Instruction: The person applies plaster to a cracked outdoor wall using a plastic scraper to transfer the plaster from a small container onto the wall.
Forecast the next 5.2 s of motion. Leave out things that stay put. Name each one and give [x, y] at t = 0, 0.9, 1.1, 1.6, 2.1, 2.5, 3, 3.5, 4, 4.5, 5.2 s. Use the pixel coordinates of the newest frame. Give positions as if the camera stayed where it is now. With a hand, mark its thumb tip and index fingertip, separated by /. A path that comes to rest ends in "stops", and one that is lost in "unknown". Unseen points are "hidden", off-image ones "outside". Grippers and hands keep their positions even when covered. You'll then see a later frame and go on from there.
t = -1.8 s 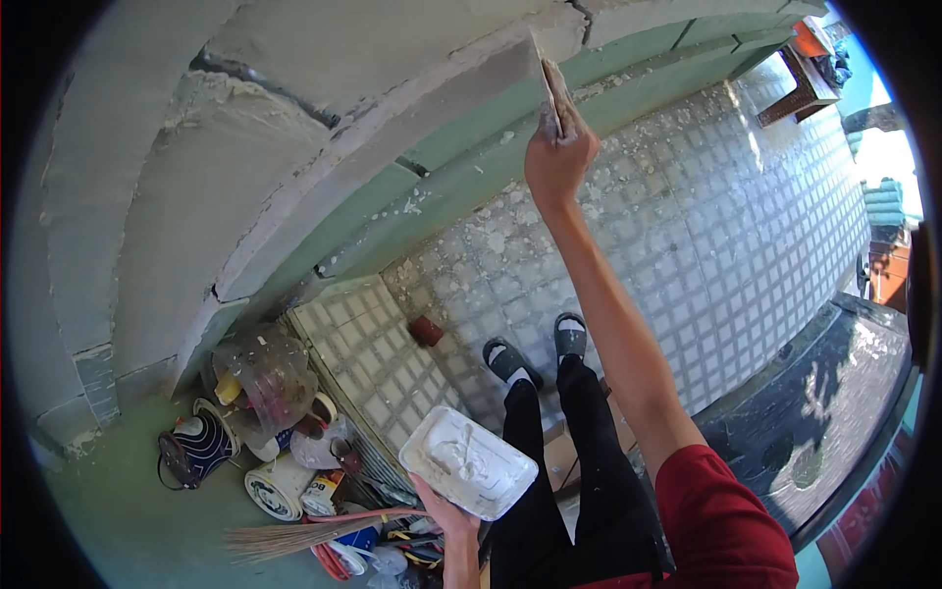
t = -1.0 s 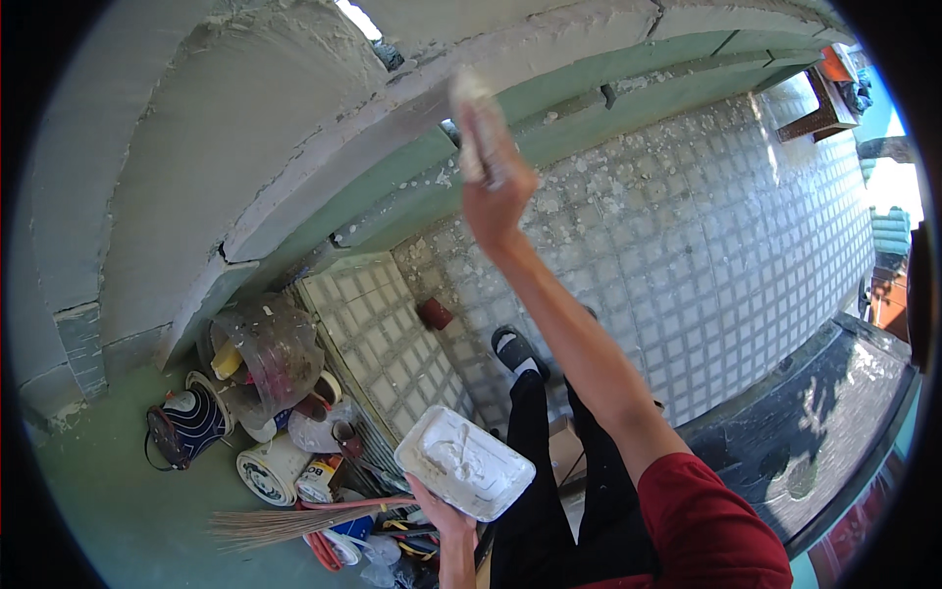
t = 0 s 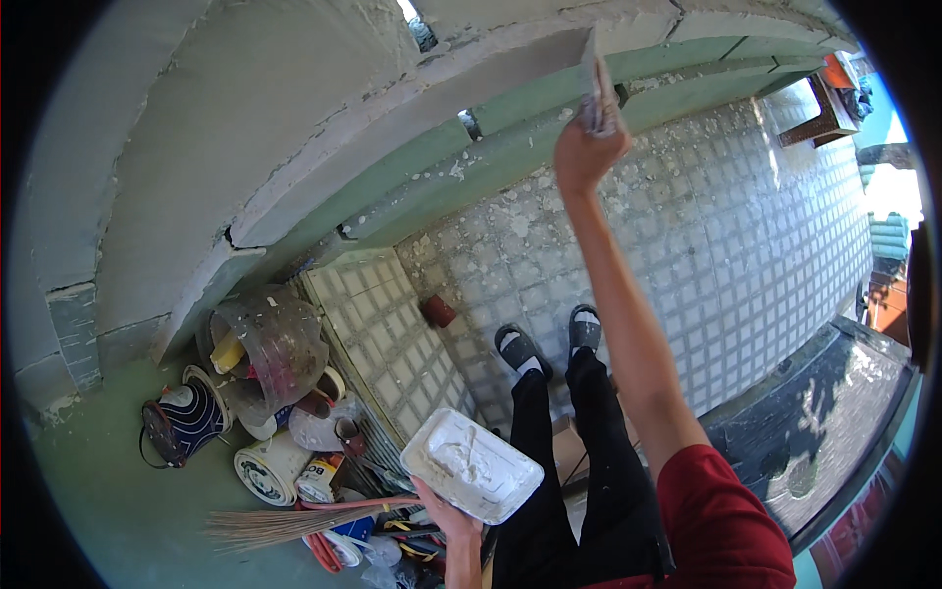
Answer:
plaster-covered red plastic scraper: [598, 85] [633, 52] [555, 88] [366, 168] [249, 295] [223, 299] [180, 285] [237, 248] [259, 311] [163, 354] [215, 346]
white rectangular plaster container: [471, 465] [546, 470] [565, 470] [435, 498] [337, 531] [325, 520] [294, 553] [310, 564] [327, 555] [314, 561] hidden
right hand: [589, 95]/[599, 61] [621, 63]/[638, 35] [557, 104]/[564, 63] [368, 183]/[358, 150] [251, 312]/[256, 289] [218, 302]/[225, 288] [164, 282]/[177, 266] [223, 244]/[234, 217] [255, 328]/[256, 306] [165, 370]/[163, 373] [226, 354]/[198, 329]

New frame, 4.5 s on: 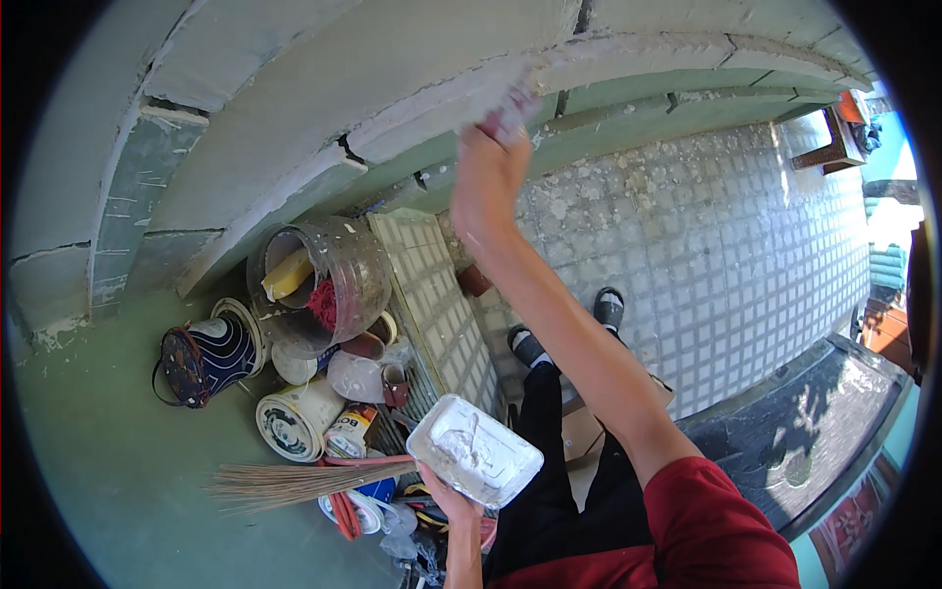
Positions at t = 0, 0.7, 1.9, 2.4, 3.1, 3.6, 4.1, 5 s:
plaster-covered red plastic scraper: [509, 109] [500, 147] [611, 122] [518, 158] [396, 214] [337, 179] [323, 208] [367, 176]
white rectangular plaster container: [474, 451] hidden [504, 424] [480, 433] [430, 456] [378, 471] [382, 461] [388, 444]
right hand: [472, 134]/[477, 132] [491, 164]/[508, 120] [589, 144]/[598, 105] [513, 176]/[512, 142] [388, 239]/[377, 217] [326, 180]/[340, 170] [313, 225]/[325, 208] [351, 194]/[352, 190]

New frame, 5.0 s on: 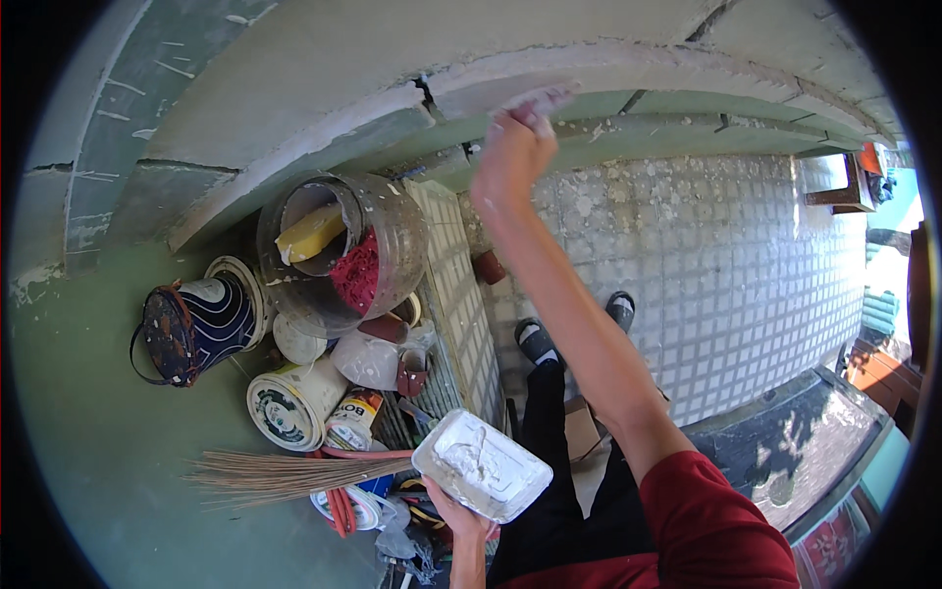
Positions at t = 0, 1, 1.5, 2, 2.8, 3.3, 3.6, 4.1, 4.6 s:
plaster-covered red plastic scraper: [536, 106] [496, 178] [433, 164] [475, 165] [506, 152] [539, 156] [481, 131] [641, 127] [633, 156]
white rectangular plaster container: [481, 465] [471, 461] [473, 464] [481, 456] [473, 446] [468, 439] [478, 436] [513, 449] [529, 449]
right hand: [500, 124]/[508, 118] [494, 191]/[489, 153] [459, 191]/[439, 151] [484, 186]/[485, 157] [506, 171]/[500, 167] [516, 178]/[522, 153] [473, 139]/[492, 111] [625, 139]/[640, 115] [621, 163]/[629, 138]

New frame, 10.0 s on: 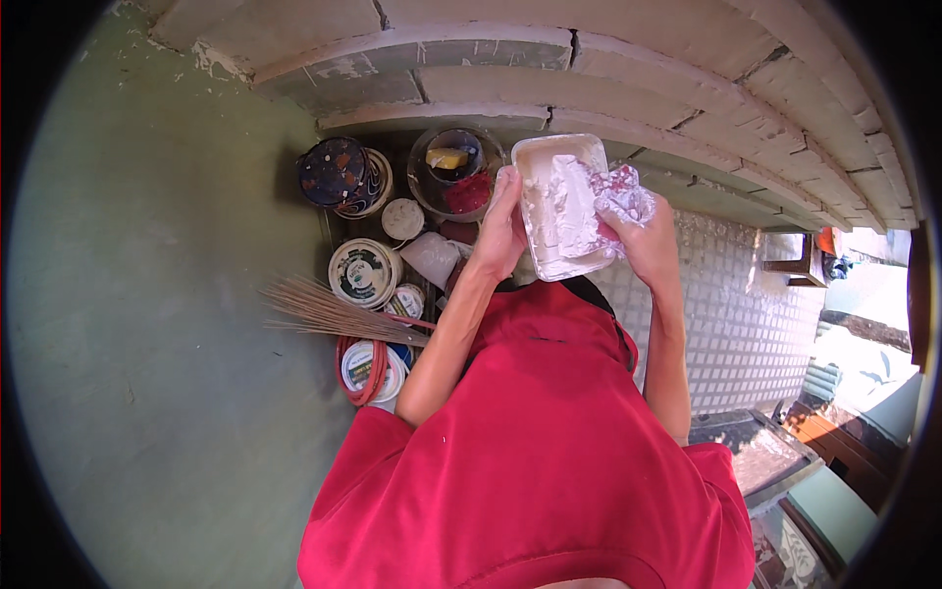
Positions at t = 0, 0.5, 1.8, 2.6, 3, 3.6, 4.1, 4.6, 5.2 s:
plaster-covered red plastic scraper: [601, 203] [591, 227] [586, 236] [845, 249] [888, 235] [652, 63] hidden [128, 54] outside
white rectangular plaster container: [565, 206] [577, 226] [574, 242] [802, 228] [825, 206] [421, 82] [110, 96] [147, 93] [218, 63]
left hand: [515, 173]/[534, 169] [529, 193]/[546, 189] [529, 206]/[542, 206] [773, 171]/[770, 159] [812, 152]/[793, 129] [240, 64]/[354, 5] [67, 123]/[107, 65] [100, 109]/[141, 72] [152, 76]/[206, 33]
right hand: [600, 213]/[600, 208] [601, 230]/[598, 219] [593, 238]/[587, 225] [851, 255]/[842, 232] [890, 266]/[882, 234] [678, 116]/[648, 67] [110, 51]/[131, 22] [121, 67]/[142, 45] outside

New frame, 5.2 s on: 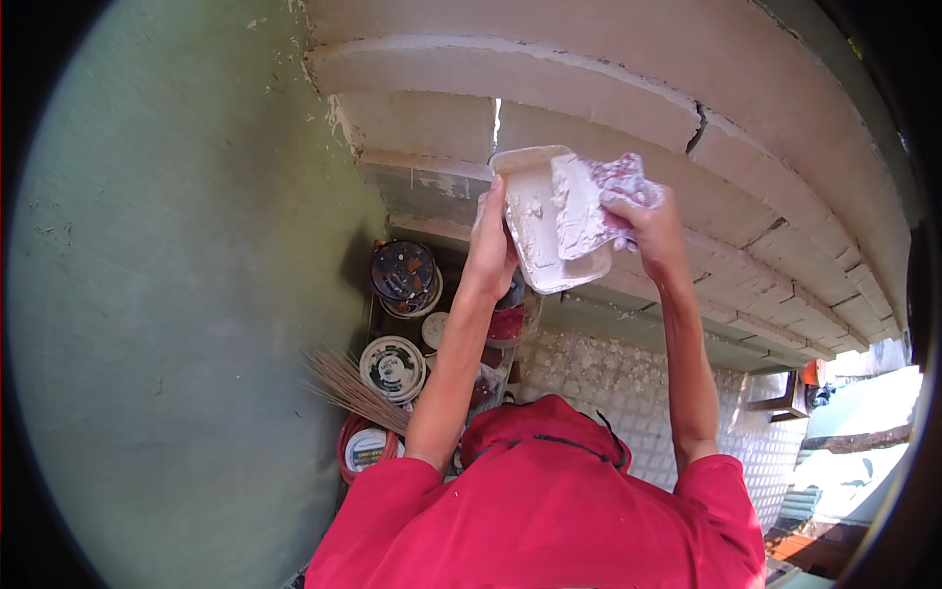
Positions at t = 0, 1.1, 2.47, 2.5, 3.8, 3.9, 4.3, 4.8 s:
plaster-covered red plastic scraper: [598, 202] outside outside outside outside outside outside outside
white rectangular plaster container: [549, 219] [429, 134] [335, 237] [338, 240] [388, 253] [387, 250] [382, 240] [387, 257]
left hand: [495, 183]/[525, 178] [360, 113]/[408, 102] [285, 226]/[322, 208] [288, 226]/[325, 208] [343, 232]/[382, 220] unknown
right hand: [607, 200]/[603, 200] [509, 18]/outside outside outside [298, 2]/outside outside [277, 9]/[287, 5] outside

